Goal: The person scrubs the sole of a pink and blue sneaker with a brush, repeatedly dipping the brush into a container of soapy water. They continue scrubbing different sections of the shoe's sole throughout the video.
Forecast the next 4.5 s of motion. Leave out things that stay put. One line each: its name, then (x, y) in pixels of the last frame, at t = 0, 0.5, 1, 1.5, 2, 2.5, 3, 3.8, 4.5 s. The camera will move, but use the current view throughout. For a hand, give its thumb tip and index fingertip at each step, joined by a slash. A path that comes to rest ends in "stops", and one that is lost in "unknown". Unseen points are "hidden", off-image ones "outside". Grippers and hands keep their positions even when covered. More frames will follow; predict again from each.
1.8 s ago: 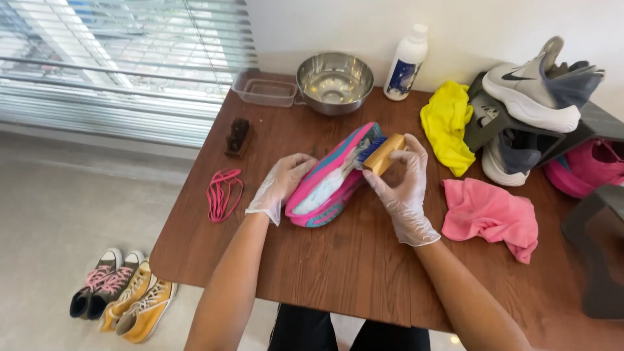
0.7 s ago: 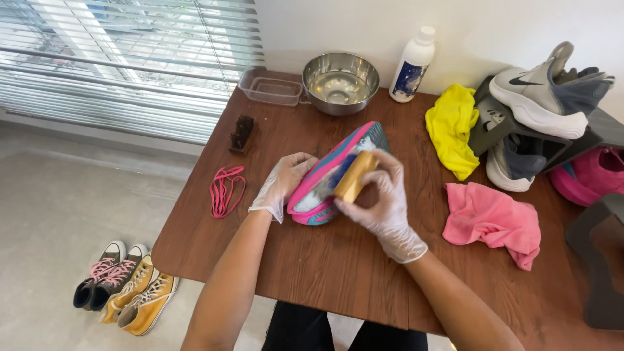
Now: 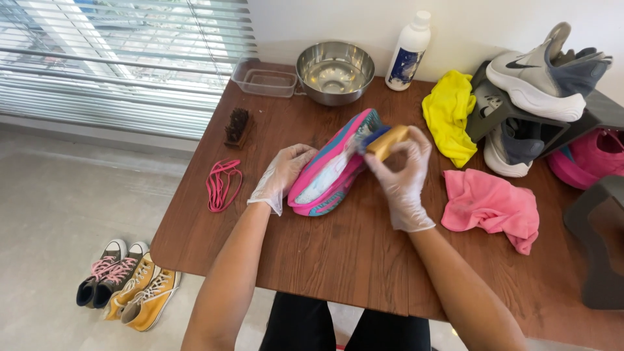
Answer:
wooden brush with blue bristles: (384, 142) (348, 167) (355, 167) (379, 151) (333, 190) (370, 158) (361, 165) (382, 151) (383, 147)
right hand: (366, 156)/(394, 152) (326, 197)/(357, 174) (333, 195)/(368, 175) (357, 167)/(394, 156) (319, 225)/(345, 188) (351, 180)/(390, 163) (339, 196)/(378, 170) (363, 167)/(395, 161) (358, 170)/(391, 161)

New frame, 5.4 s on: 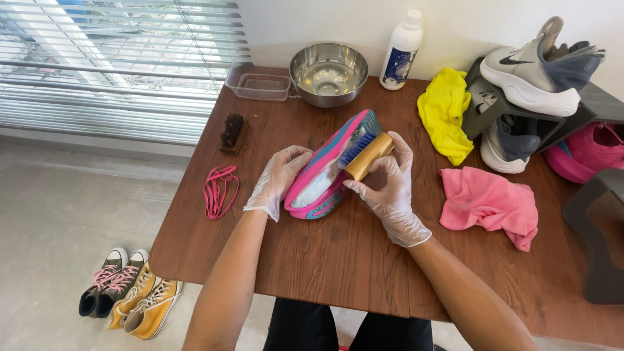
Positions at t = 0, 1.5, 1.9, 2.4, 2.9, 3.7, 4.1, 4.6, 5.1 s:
pink and blue sneaker: (331, 166) (330, 168) (330, 169) (337, 161) (338, 159) stops
wooden brush with blue bristles: (366, 155) (371, 151) (355, 161) (328, 187) (352, 167) (341, 165) (329, 181) (332, 177) (340, 172)
left hand: (312, 154)/(316, 154) (312, 156)/(316, 156) (310, 154)/(312, 150) (311, 150)/(307, 148) (323, 155)/(318, 148) (319, 144)/(310, 149) (317, 144)/(309, 150) (324, 143)/(314, 149) (326, 147)/(315, 151)
right hand: (344, 182)/(374, 170) (348, 172)/(376, 165) (336, 188)/(365, 172) (312, 218)/(337, 192) (332, 192)/(360, 172) (333, 194)/(351, 167) (317, 210)/(340, 177) (321, 205)/(348, 170) (324, 200)/(352, 162)

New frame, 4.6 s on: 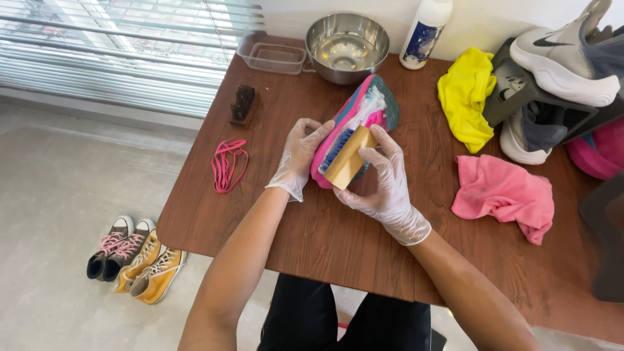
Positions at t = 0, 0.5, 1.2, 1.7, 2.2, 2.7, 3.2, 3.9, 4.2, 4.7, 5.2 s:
pink and blue sneaker: (353, 131) (352, 135) (352, 138) (350, 139) (350, 139) (351, 139) (351, 142) (347, 142) (346, 141) (338, 132) (332, 131)
wooden brush with blue bristles: (347, 157) (355, 152) (378, 138) (370, 145) (340, 174) (338, 180) (351, 169) (343, 174) (393, 131) (382, 135) (355, 159)
left hand: (339, 121)/(328, 127) (341, 125)/(328, 129) (342, 130)/(330, 134) (342, 131)/(331, 134) (341, 134)/(330, 136) (342, 135)/(331, 136) (342, 137)/(331, 138) (337, 134)/(324, 130) (334, 133)/(325, 128) (315, 122)/(319, 121) (305, 119)/(307, 118)
right hand: (333, 185)/(365, 150) (337, 180)/(370, 142) (361, 160)/(404, 122) (348, 172)/(383, 134) (325, 208)/(345, 169) (320, 207)/(343, 172) (329, 202)/(364, 163) (327, 205)/(354, 172) (379, 148)/(420, 114) (358, 163)/(396, 124) (344, 192)/(367, 149)

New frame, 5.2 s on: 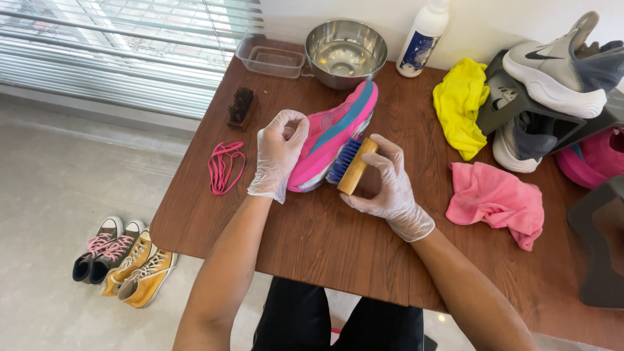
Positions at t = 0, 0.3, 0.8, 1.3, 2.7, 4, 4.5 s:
pink and blue sneaker: (331, 137) (329, 137) (332, 141) (333, 140) (340, 145) (341, 147) (346, 143)
wooden brush with blue bristles: (353, 165) (344, 174) (383, 140) (359, 150) (381, 141) (372, 150) (317, 195)
left hand: (305, 124)/(306, 124) (304, 123)/(304, 121) (312, 130)/(312, 129) (314, 134)/(314, 133) (321, 136)/(321, 130) (321, 138)/(329, 138) (316, 132)/(323, 131)
right hand: (341, 197)/(365, 155) (333, 205)/(354, 165) (361, 161)/(401, 133) (341, 178)/(373, 137) (354, 167)/(395, 132) (344, 181)/(369, 161) (306, 226)/(329, 201)

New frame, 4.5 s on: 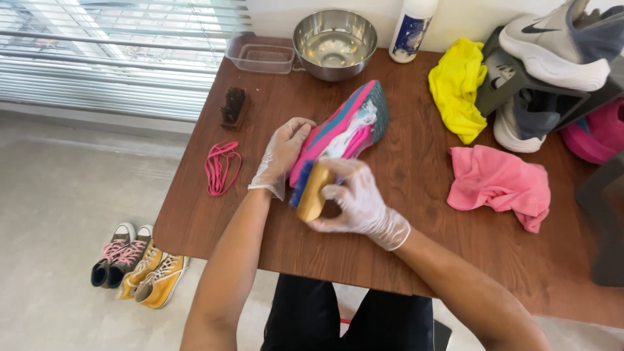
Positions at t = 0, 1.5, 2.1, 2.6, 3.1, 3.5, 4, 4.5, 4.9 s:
pink and blue sneaker: (340, 135) (336, 153) (341, 144) (341, 146) (340, 145) (332, 154) (335, 139) stops
wooden brush with blue bristles: (311, 189) (292, 38) (267, 52) (265, 42) (260, 49) (267, 7) (337, 37) (360, 158) (366, 156)
left hand: (309, 125)/(317, 124) (318, 129)/(325, 133) (322, 137)/(327, 139) (320, 137)/(328, 136) (320, 138)/(327, 137) (313, 131)/(322, 137) (312, 126)/(311, 137) (312, 127)/(306, 135) (311, 128)/(304, 136)
right hand: (303, 221)/(323, 194) (277, 50)/(295, 24) (257, 62)/(280, 38) (255, 49)/(280, 24) (250, 61)/(272, 36) outside (356, 36)/(357, 40) (350, 191)/(380, 168) (351, 182)/(381, 170)

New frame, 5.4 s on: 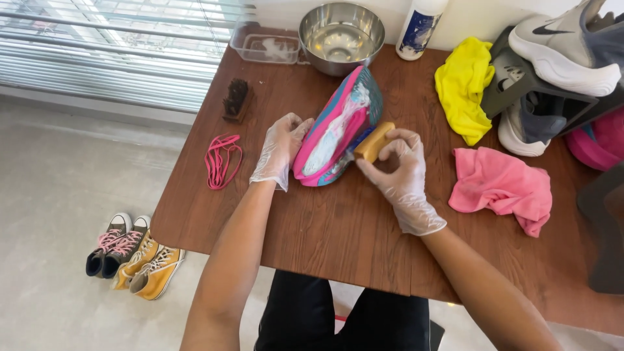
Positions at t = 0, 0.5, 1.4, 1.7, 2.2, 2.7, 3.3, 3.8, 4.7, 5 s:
wooden brush with blue bristles: (371, 142) (378, 135) (368, 143) (344, 168) (366, 145) (377, 137) (350, 168) (374, 146) (334, 178) (371, 145)
right hand: (358, 162)/(386, 161) (368, 152)/(396, 135) (353, 166)/(387, 156) (331, 195)/(364, 180) (346, 170)/(381, 158) (357, 161)/(393, 139) (336, 196)/(367, 170) (352, 167)/(390, 151) (320, 209)/(350, 185) (350, 167)/(387, 156)

